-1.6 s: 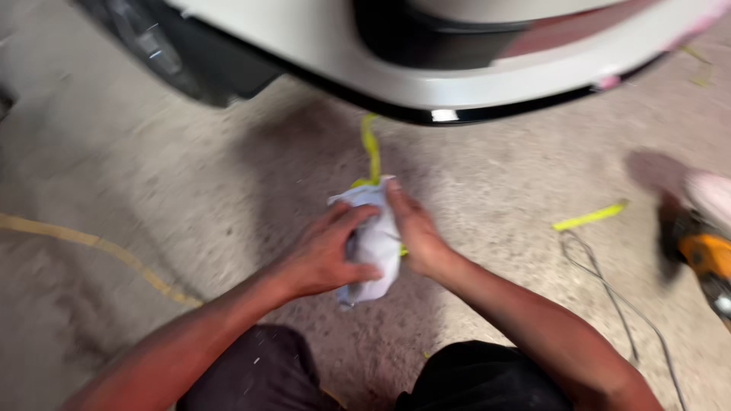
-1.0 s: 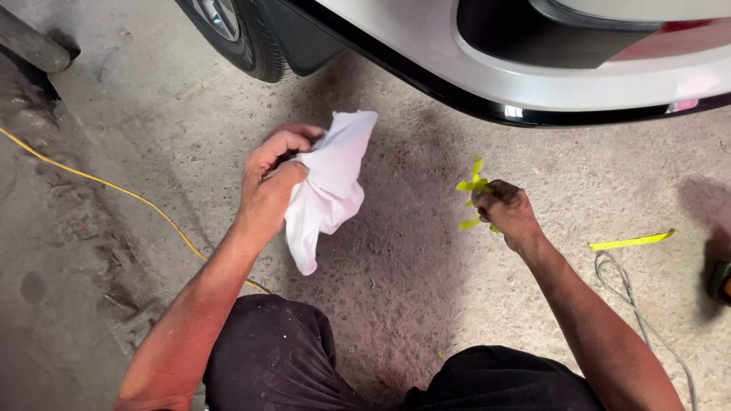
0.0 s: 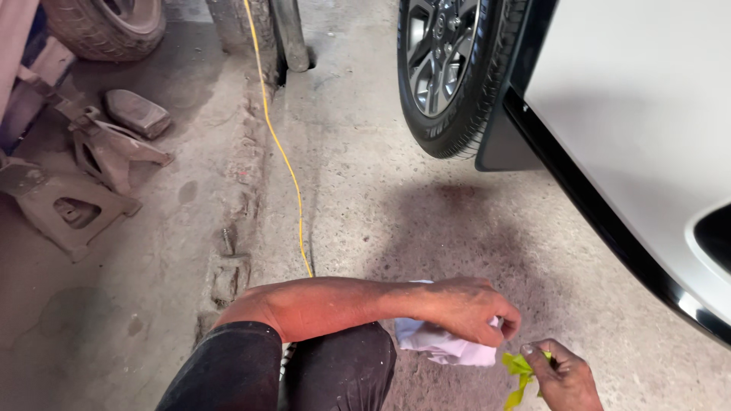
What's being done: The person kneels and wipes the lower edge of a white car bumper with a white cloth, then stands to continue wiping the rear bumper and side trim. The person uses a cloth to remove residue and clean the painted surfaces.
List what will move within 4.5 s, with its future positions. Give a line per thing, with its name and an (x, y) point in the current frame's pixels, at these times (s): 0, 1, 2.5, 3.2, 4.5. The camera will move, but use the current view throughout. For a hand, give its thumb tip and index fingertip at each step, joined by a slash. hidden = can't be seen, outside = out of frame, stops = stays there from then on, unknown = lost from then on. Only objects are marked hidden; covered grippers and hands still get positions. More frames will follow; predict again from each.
white cloth: (443, 340) (421, 316) (488, 191) (540, 205) (479, 143)
crumpled yellow masking tape: (520, 372) (521, 356) (501, 365) hidden (490, 392)
left hand: (492, 340)/(502, 337) (494, 396)/(495, 379) (496, 173)/(496, 155) (569, 224)/(571, 209) (492, 119)/(496, 102)
right hand: (526, 349)/(526, 355) (525, 335)/(536, 318) (512, 349)/(511, 333) (495, 336)/(494, 321) (490, 350)/(492, 339)

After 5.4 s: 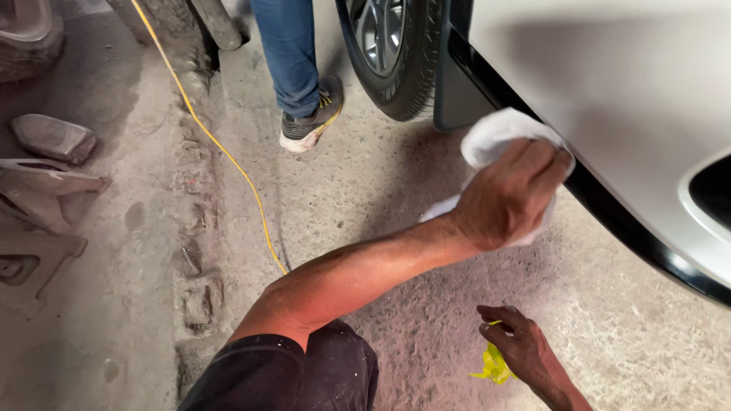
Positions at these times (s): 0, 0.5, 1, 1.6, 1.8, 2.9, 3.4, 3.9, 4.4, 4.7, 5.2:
white cloth: (505, 154) (419, 98) (487, 160) (458, 89) (473, 88) (422, 296) (432, 356) (443, 360) (440, 362) (456, 339) (523, 339)
crumpled yellow masking tape: (495, 364) (496, 368) (502, 370) (500, 372) (505, 372) (513, 319) (521, 334) (518, 302) (477, 318) (538, 306) (564, 322)
left hand: (537, 172)/(556, 154) (474, 93)/(498, 76) (514, 123)/(528, 103) (456, 22)/(455, 12) (468, 11)/outside (485, 261)/(482, 252) (511, 349)/(518, 329) (510, 337)/(514, 301) (489, 324)/(494, 300) (491, 306)/(491, 285) (522, 340)/(548, 295)
right hand: (486, 327)/(482, 309) (487, 332)/(484, 315) (485, 328)/(485, 315) (487, 331)/(487, 315) (490, 333)/(487, 318) (558, 302)/(549, 277) (612, 285)/(589, 283) (545, 309)/(552, 293) (509, 332)/(498, 321) (538, 338)/(540, 326) (543, 359)/(533, 327)

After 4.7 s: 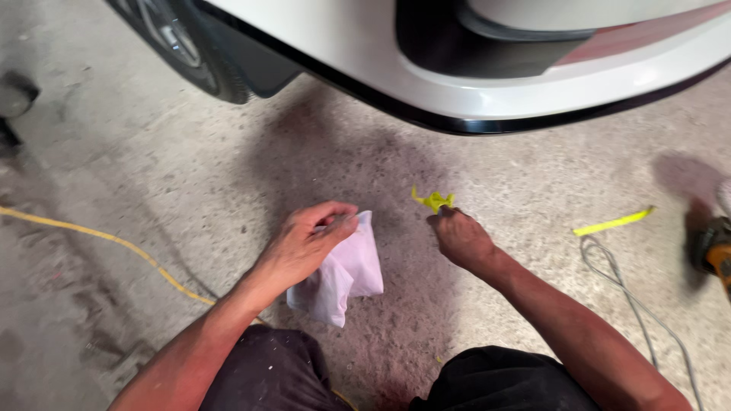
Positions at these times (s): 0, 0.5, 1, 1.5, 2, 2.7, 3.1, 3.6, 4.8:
white cloth: (343, 268) (380, 238) (630, 207) (681, 127) (557, 157) (557, 161) (516, 162) (508, 170) (640, 179)
crumpled yellow masking tape: (434, 201) (461, 205) stops
left hand: (354, 226)/(353, 209) (372, 240)/(381, 193) (420, 277)/(428, 252) (403, 258)/(411, 241) (404, 253)/(411, 240) (399, 244)/(405, 230) (391, 249)/(397, 234) (378, 252)/(386, 238) (370, 292)/(373, 275)
right hand: (433, 227)/(431, 216) (401, 245)/(390, 224) (676, 193)/(686, 152) outside (611, 142)/(616, 112) (620, 132)/(623, 101) (521, 141)/(536, 109) (557, 146)/(572, 125) (701, 149)/(676, 132)

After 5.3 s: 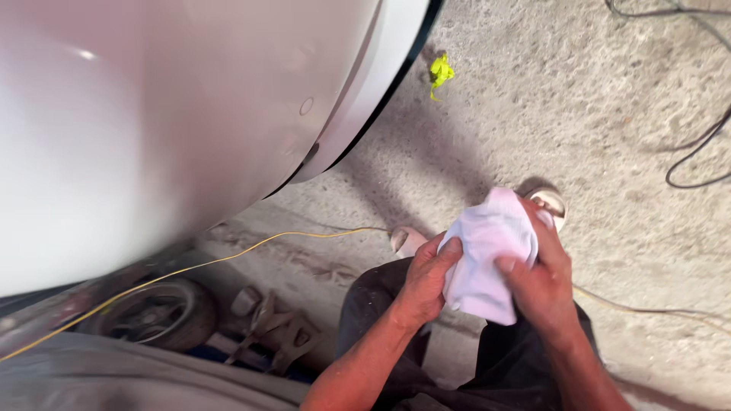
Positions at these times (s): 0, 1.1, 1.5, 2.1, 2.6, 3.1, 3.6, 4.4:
white cloth: (488, 253) (441, 20) (431, 28) (443, 17) (450, 227) (451, 254) (445, 242) outside
left hand: (455, 238)/(477, 228) (359, 296)/(348, 259) (363, 297)/(354, 262) (362, 298)/(353, 265) (372, 243)/(382, 228) (417, 228)/(417, 237) (394, 214)/(393, 203) (361, 293)/(356, 273)
right hand: (499, 254)/(505, 213) (424, 42)/(425, 6) (417, 34)/(425, 12) (445, 20)/outside (481, 206)/(474, 186) (521, 248)/(526, 247) (458, 229)/(466, 209) (443, 30)/outside

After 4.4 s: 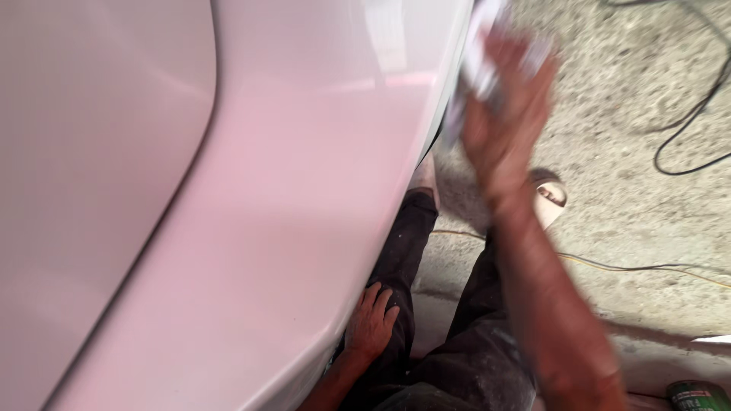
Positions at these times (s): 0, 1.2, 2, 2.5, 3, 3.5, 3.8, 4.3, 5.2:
white cloth: (480, 57) (462, 83) outside outside outside outside outside (479, 216) (468, 198)
left hand: (396, 310)/(387, 291) (396, 307)/(388, 289) (397, 280)/(389, 264) (483, 301)/(471, 286) (498, 293)/(485, 279) (500, 294)/(487, 282) (499, 294)/(487, 282) (489, 311)/(477, 296) (460, 320)/(453, 305)
right hand: (466, 87)/(480, 58) (448, 83)/(458, 46) outside outside outside outside outside (469, 199)/(456, 177) (489, 171)/(475, 152)

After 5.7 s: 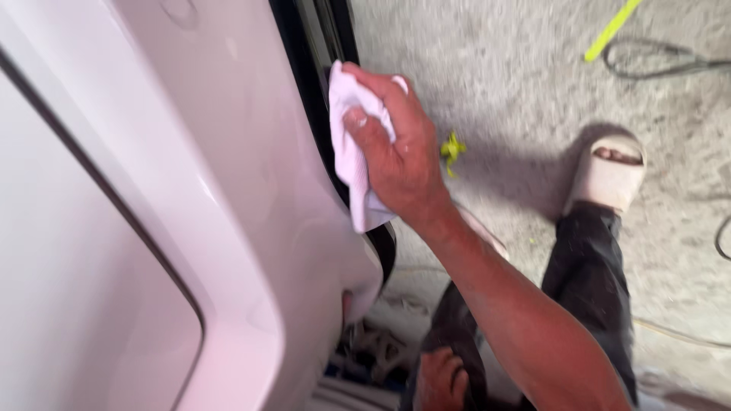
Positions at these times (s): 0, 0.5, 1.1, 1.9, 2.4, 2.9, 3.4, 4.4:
white cloth: (356, 143) (353, 44) (338, 89) outside (425, 176) outside (422, 213) (402, 43)
left hand: (463, 373)/(457, 359) (467, 366)/(461, 358) (473, 369)/(467, 360) (496, 347)/(490, 346) (492, 360)/(486, 352) (487, 369)/(483, 361) stops
right hand: (364, 137)/(362, 101) (359, 48)/(354, 15) (342, 96)/(341, 53) outside (395, 193)/(387, 164) outside (403, 166)/(411, 144) (372, 19)/outside

